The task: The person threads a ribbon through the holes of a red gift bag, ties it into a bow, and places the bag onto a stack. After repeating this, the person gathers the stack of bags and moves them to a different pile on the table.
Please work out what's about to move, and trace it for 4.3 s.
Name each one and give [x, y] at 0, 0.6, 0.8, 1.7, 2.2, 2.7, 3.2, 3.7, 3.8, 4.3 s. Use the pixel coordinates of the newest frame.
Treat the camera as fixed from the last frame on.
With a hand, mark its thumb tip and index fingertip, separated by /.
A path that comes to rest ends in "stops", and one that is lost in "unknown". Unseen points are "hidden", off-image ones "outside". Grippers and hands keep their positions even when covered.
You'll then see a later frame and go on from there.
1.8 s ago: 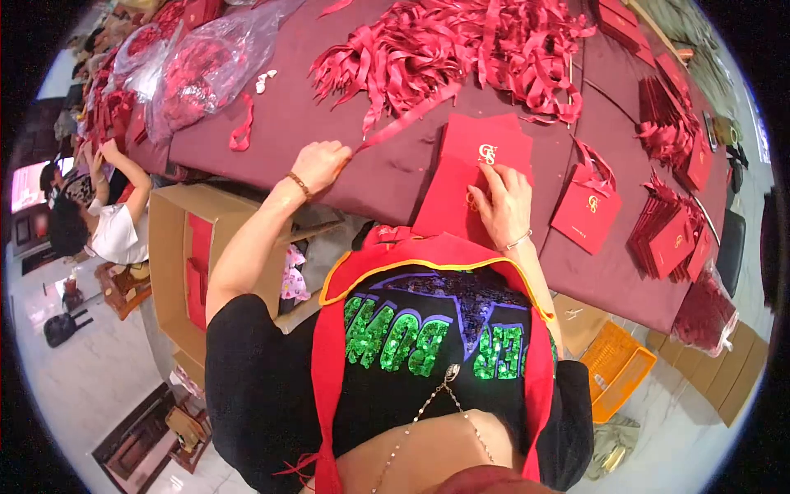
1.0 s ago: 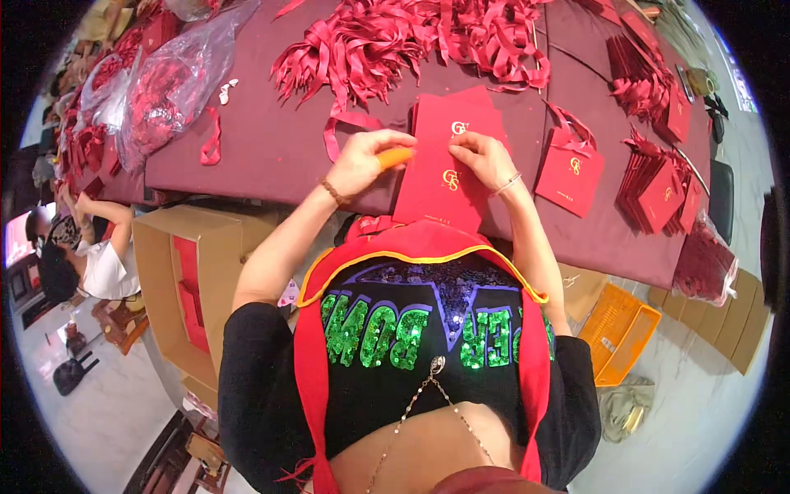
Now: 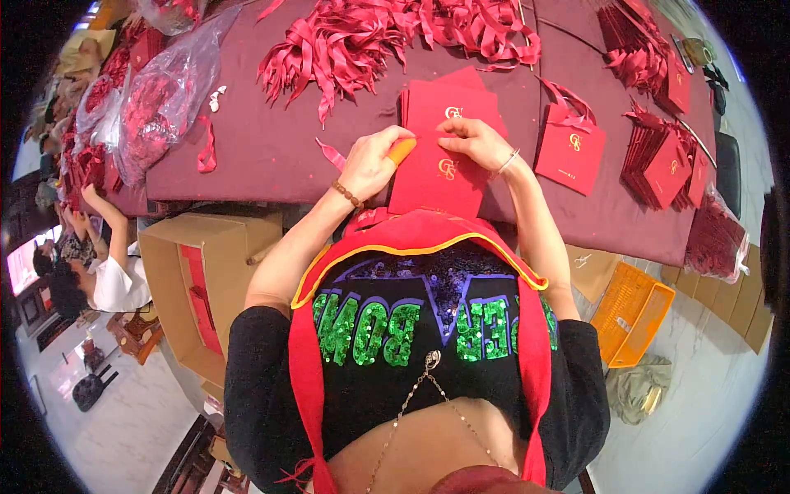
red ribbon: [336, 157] [343, 153] [346, 155] [334, 149] [369, 168] [368, 168] [369, 171] [384, 150] [388, 147] [372, 156]
left hand: [406, 145]/[410, 137] [424, 146]/[414, 143] [426, 144]/[414, 142] [423, 133]/[412, 130] [424, 144]/[411, 148] [416, 149]/[412, 149] [426, 142]/[424, 151] [405, 88]/[407, 88] [384, 129]/[384, 117] [318, 183]/[322, 168]
right hand: [441, 144]/[437, 133] [445, 146]/[438, 136] [445, 146]/[436, 137] [439, 150]/[431, 136] [438, 160]/[439, 142] [426, 170]/[439, 146] [422, 160]/[438, 146] [445, 149]/[445, 129] [450, 150]/[449, 127] [443, 155]/[440, 131]

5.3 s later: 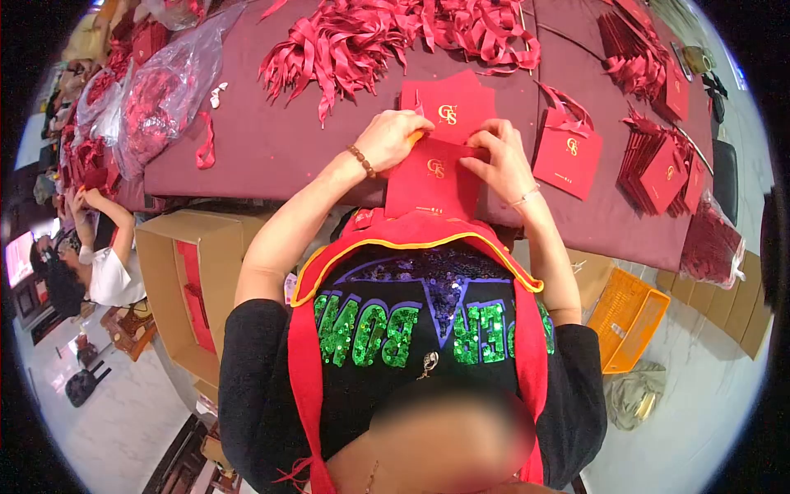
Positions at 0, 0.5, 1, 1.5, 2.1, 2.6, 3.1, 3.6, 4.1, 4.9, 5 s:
red gift bag with gold logo: [432, 178] [440, 179] [441, 181] [442, 181] [437, 180] [430, 184] [428, 182] [418, 171] [423, 150] [442, 166] [443, 164]
red ribbon: [418, 109] [432, 118] [434, 119] [432, 119] [426, 117] [411, 191] [410, 181] [428, 81] [469, 79] [429, 111] [427, 109]
left hand: [423, 132]/[431, 127] [441, 157]/[441, 145] [460, 168]/[453, 158] [461, 158]/[445, 159] [459, 166]/[448, 157] [451, 143]/[444, 145] [454, 116]/[450, 120] [425, 57]/[430, 61] [442, 126]/[463, 128] [349, 128]/[348, 123] [356, 158]/[356, 152]
right hand: [467, 161]/[472, 144] [476, 149]/[476, 149] [478, 152]/[478, 150] [476, 162]/[476, 154] [475, 164]/[474, 153] [468, 165]/[465, 153] [465, 163]/[463, 150] [458, 171]/[457, 153] [477, 137]/[487, 116] [476, 148]/[482, 131] [473, 148]/[478, 130]

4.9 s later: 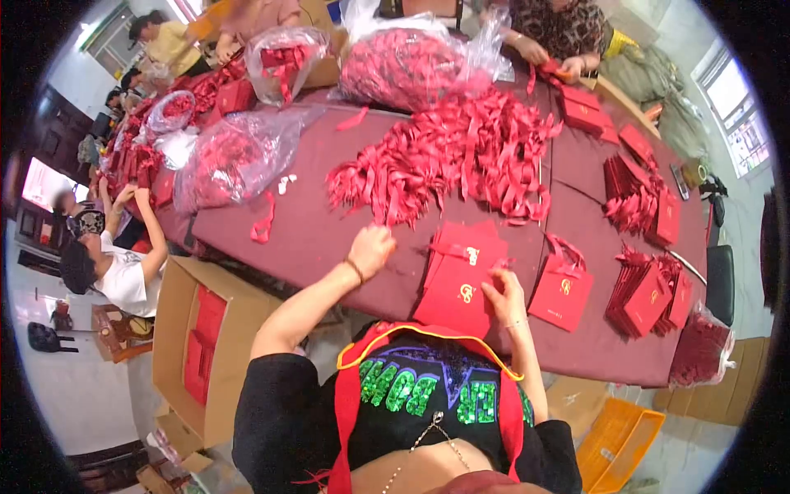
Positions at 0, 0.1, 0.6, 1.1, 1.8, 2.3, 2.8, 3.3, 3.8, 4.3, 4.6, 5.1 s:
red ribbon: [454, 252] [453, 251] [450, 251] [448, 260] [455, 259] [454, 259] [494, 263] [490, 264] [489, 262] [482, 266] [478, 269] [483, 259]
red ribbon: [393, 212] [393, 223] [396, 260] [400, 302] [397, 273] [397, 274] [405, 275] [410, 278] [411, 276] [433, 271] [447, 267] [424, 275]
left hand: [389, 252]/[390, 248] [391, 278]/[392, 274] [421, 320]/[430, 316] [424, 269]/[425, 266] [445, 276]/[445, 273] [450, 277]/[449, 273] [460, 279]/[457, 269] [445, 274]/[439, 273] [454, 267]/[450, 269] [448, 268]/[447, 257] [441, 278]/[441, 271] [397, 291]/[405, 263]
right hand: [485, 286]/[492, 273] [482, 286]/[489, 272] [467, 282]/[464, 266] [461, 282]/[466, 270] [461, 280]/[460, 274] [462, 284]/[462, 271] [463, 286]/[462, 270] [455, 291]/[457, 279] [456, 290]/[458, 278] [459, 288]/[459, 272] [474, 296]/[482, 281] [487, 287]/[489, 279]

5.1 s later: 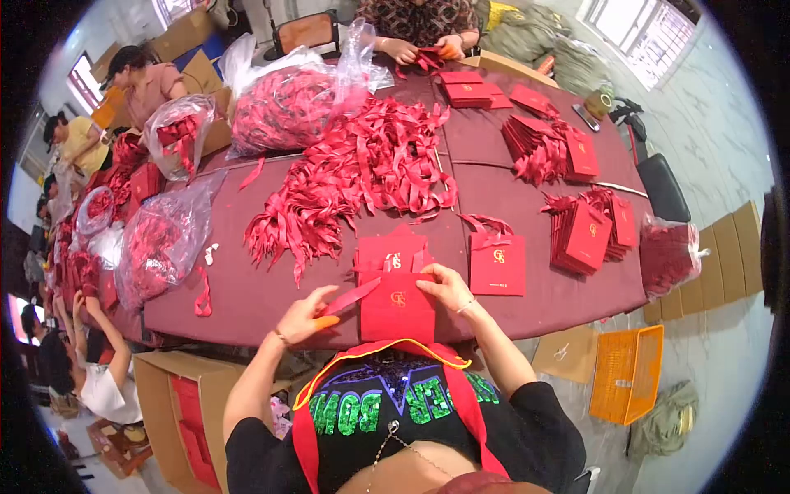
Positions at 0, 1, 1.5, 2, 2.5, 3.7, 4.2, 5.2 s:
red gift bag with gold logo: [397, 306] [390, 314] [393, 318] [393, 319] [393, 320] [382, 319] [372, 317] [369, 278]
red ribbon: [405, 262] [414, 260] [409, 264] [409, 264] [414, 265] [414, 269] [402, 273] [411, 243]
red ribbon: [354, 296] [354, 269] [348, 290] [351, 291] [353, 291] [375, 316] [363, 312] [396, 242]
left hand: [335, 319]/[333, 291] [383, 285]/[380, 280] [397, 289]/[394, 287] [400, 288]/[396, 288] [405, 296]/[406, 279] [398, 276]/[395, 280] [379, 259]/[379, 256] [376, 279]/[398, 279]
right hand: [418, 285]/[418, 278] [412, 287]/[408, 282] [409, 292]/[408, 283] [408, 296]/[412, 284] [411, 297]/[413, 284] [404, 300]/[404, 288] [398, 300]/[398, 292] [406, 268]/[412, 245]

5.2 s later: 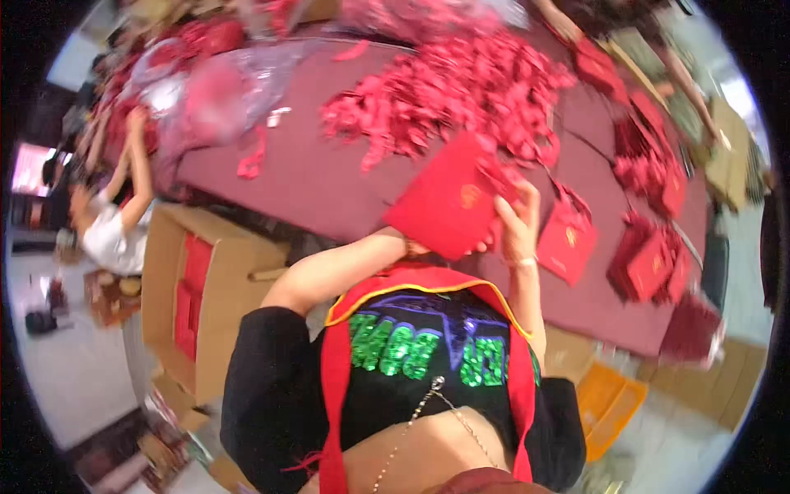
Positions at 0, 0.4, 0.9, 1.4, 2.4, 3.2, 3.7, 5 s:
red gift bag with gold logo: [453, 198] [480, 216] [566, 242] stops
red ribbon: [500, 182] [507, 172] [566, 194] stops
red ribbon: [496, 173] [471, 157] [574, 211] stops
red gift bag with gold logo: [487, 190] [487, 190] [487, 190] [470, 197] [476, 246] [459, 242] [461, 245] [471, 250]
red ribbon: hidden hidden hidden [412, 147] [415, 182] [411, 227] [393, 197] [395, 196]
left hand: [467, 202]/[487, 211] [464, 187]/[458, 171] [401, 146]/[405, 141] [407, 158]/[404, 156] [403, 211]/[406, 206] [433, 199]/[436, 189] [448, 211]/[446, 206] [449, 209]/[446, 206]
right hand: [500, 204]/[514, 184] [536, 218]/[533, 199] [589, 244]/[606, 237] [462, 197]/[480, 164] [447, 241]/[461, 203] [466, 214]/[464, 205] [459, 222]/[459, 210] [459, 222]/[460, 209]

